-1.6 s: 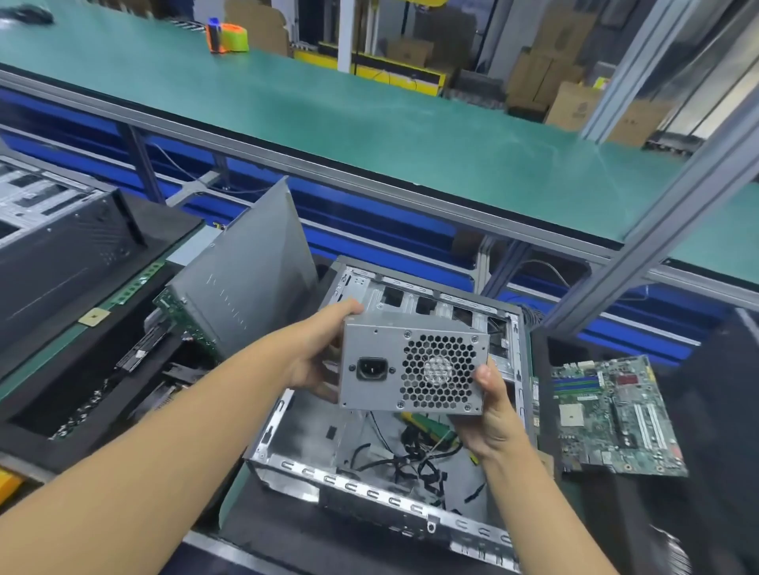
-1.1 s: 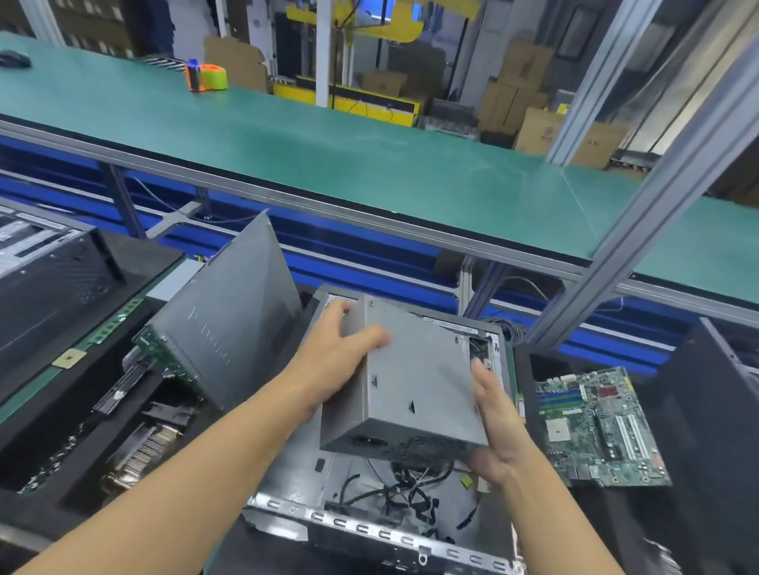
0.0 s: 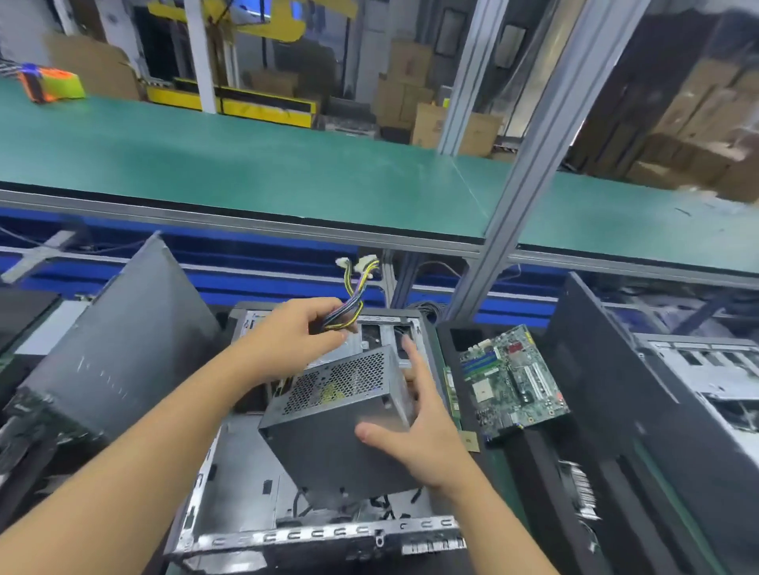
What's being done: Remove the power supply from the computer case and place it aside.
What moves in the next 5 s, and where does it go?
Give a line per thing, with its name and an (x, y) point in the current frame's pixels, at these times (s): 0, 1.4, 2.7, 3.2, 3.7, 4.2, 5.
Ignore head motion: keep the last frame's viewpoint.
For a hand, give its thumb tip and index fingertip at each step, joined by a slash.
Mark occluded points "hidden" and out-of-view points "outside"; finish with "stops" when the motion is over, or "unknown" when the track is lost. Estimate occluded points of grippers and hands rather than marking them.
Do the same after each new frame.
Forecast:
gray power supply with cables: (342, 429) (420, 402) (594, 448) (579, 453) (636, 443) (629, 468) (602, 481)
left hand: (348, 330)/(356, 329) (411, 421)/(432, 359) (602, 448)/(608, 391) (581, 461)/(584, 401) (556, 388)/(540, 372) (545, 385)/(576, 378) (545, 385)/(545, 391)
right hand: (352, 430)/(401, 338) (394, 427)/(458, 345) (585, 446)/(618, 373) (567, 456)/(601, 407) (637, 430)/(684, 399) (610, 446)/(647, 423) (583, 460)/(619, 438)

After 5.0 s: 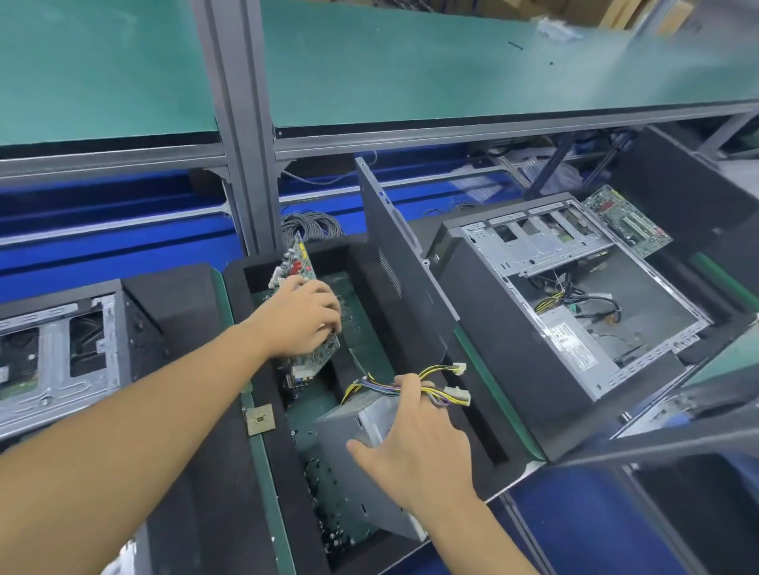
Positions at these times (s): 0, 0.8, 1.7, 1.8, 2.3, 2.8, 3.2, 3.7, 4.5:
gray power supply with cables: (368, 456) (362, 448) (389, 451) (399, 452) (398, 388) (430, 381) (434, 381) (428, 402) (441, 454)
finned CPU cooler: (390, 441) (390, 441) (390, 441) (390, 441) (390, 441) (408, 432) (403, 425) (394, 400) (379, 364)
left hand: (332, 326)/(337, 332) (304, 328)/(316, 328) (348, 335)/(374, 310) (345, 332)/(370, 301) (315, 393)/(310, 401) (411, 443)/(390, 395) (403, 429)/(388, 373) (376, 382)/(373, 356) (397, 410)/(392, 397)
right hand: (346, 437)/(394, 387) (342, 415)/(393, 368) (371, 415)/(421, 377) (385, 413)/(434, 376) (392, 348)/(458, 332) (419, 342)/(490, 318) (418, 361)/(483, 326) (410, 385)/(467, 343) (424, 420)/(476, 387)

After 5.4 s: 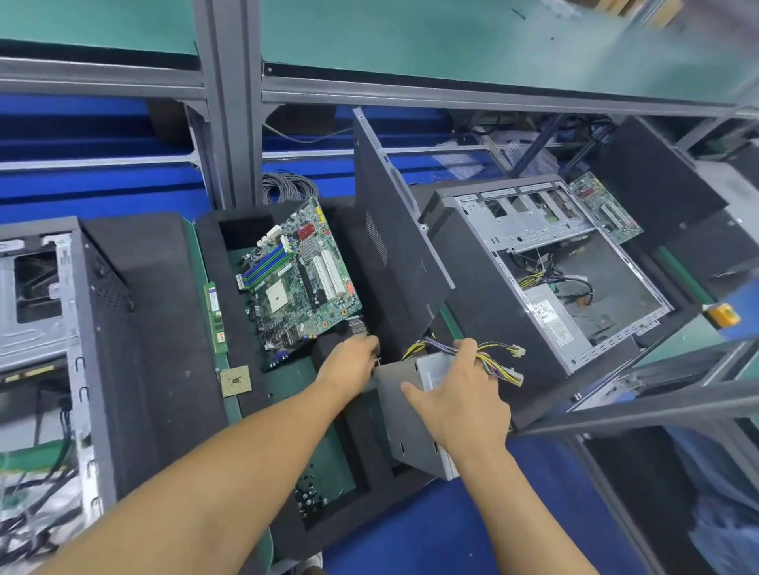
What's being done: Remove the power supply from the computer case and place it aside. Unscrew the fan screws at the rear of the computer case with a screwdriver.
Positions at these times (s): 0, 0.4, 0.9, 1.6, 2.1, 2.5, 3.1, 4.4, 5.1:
gray power supply with cables: (417, 415) (405, 415) (399, 419) (405, 424) (416, 400) stops
finned CPU cooler: (359, 332) (369, 353) (368, 352) (363, 346) stops
green and yellow screwdriver: (19, 461) (19, 461) (19, 461) (19, 461) (19, 461) (19, 461) outside outside outside
left hand: (366, 355)/(374, 353) (369, 337)/(371, 349) (352, 341)/(357, 346) (346, 358)/(352, 364) (158, 348)/(184, 348) outside outside outside outside
right hand: (404, 380)/(454, 352) (390, 385)/(435, 355) (373, 399)/(411, 361) (368, 369)/(387, 354) (170, 398)/(157, 409) outside (32, 465)/(33, 437) outside outside

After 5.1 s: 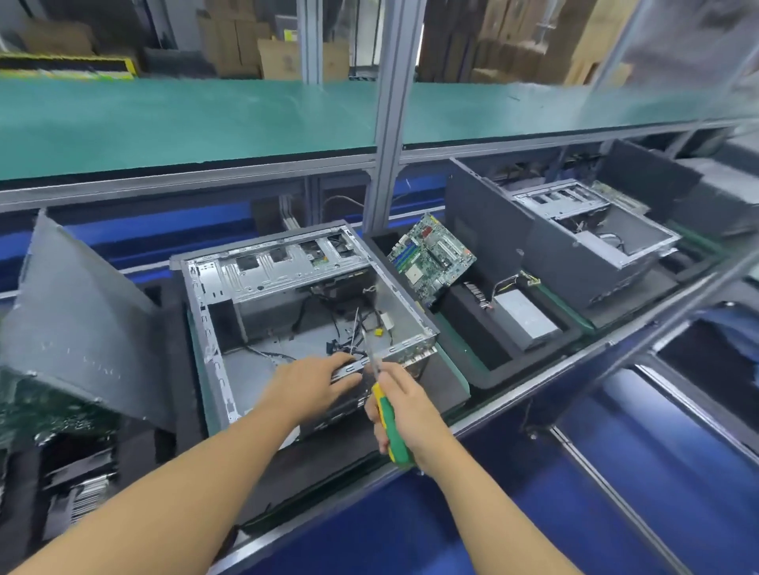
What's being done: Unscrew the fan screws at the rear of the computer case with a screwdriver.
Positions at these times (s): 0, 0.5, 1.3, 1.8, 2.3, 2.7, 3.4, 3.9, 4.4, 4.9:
green and yellow screwdriver: (382, 403) (401, 416) (407, 430) (395, 430) (390, 432) (399, 426) (394, 430) stops
left hand: (358, 373)/(353, 354) (359, 376)/(354, 353) (359, 377)/(359, 353) (359, 375)/(358, 352) (356, 376)/(347, 345) (353, 376)/(341, 356) stops
right hand: (380, 373)/(363, 376) (398, 395)/(380, 390) (400, 421)/(384, 391) (388, 420)/(373, 390) (387, 428)/(365, 445) (394, 417)/(378, 441) (386, 428)/(389, 440) (391, 425)/(373, 446) (381, 427)/(391, 440) (391, 428)/(375, 447)

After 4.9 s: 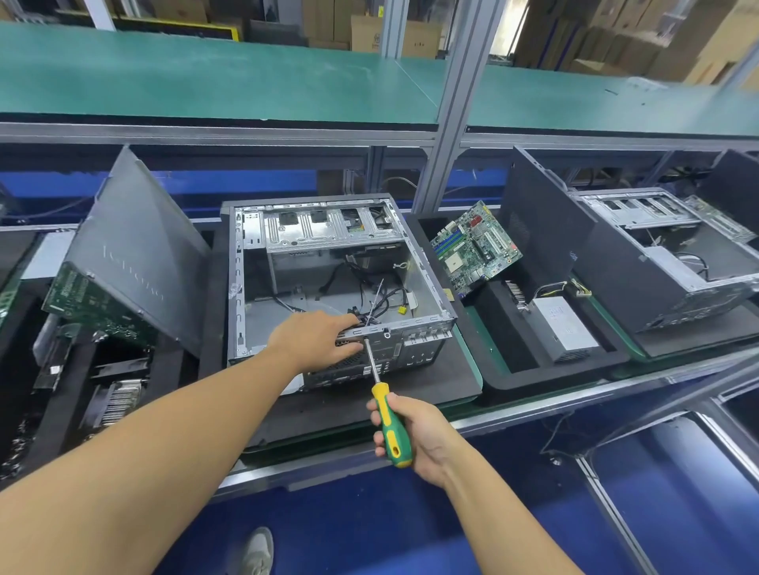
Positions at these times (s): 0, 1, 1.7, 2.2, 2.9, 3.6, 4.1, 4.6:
right hand: (384, 398)/(365, 411) (382, 401)/(375, 410) (387, 402)/(368, 409) (388, 399)/(379, 406) (387, 396)/(390, 407) (383, 399)/(367, 406) (384, 393)/(388, 422) (383, 390)/(356, 399)

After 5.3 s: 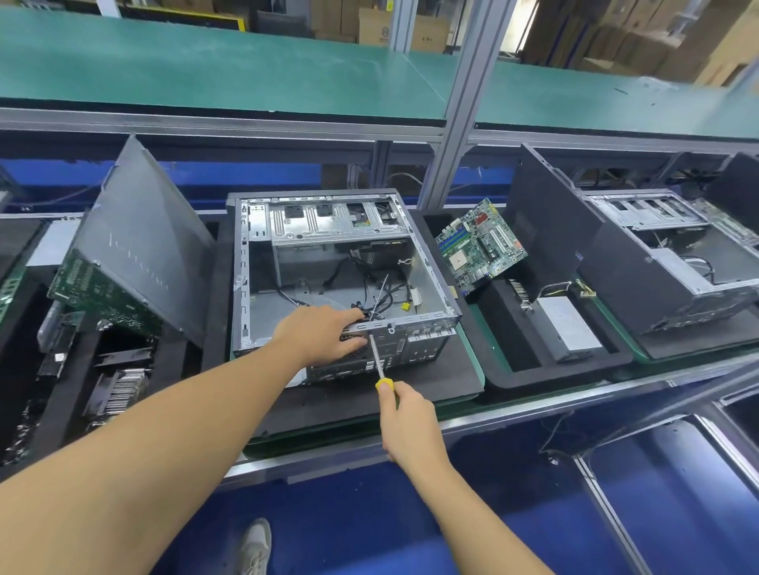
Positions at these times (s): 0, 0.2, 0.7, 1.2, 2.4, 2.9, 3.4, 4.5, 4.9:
right hand: (385, 380)/(384, 408) (389, 380)/(374, 403) (387, 383)/(366, 392) (388, 380)/(387, 395) (388, 383)/(378, 405) (390, 384)/(367, 389) (389, 382)/(384, 395) (388, 379)/(373, 394) (383, 375)/(370, 395)

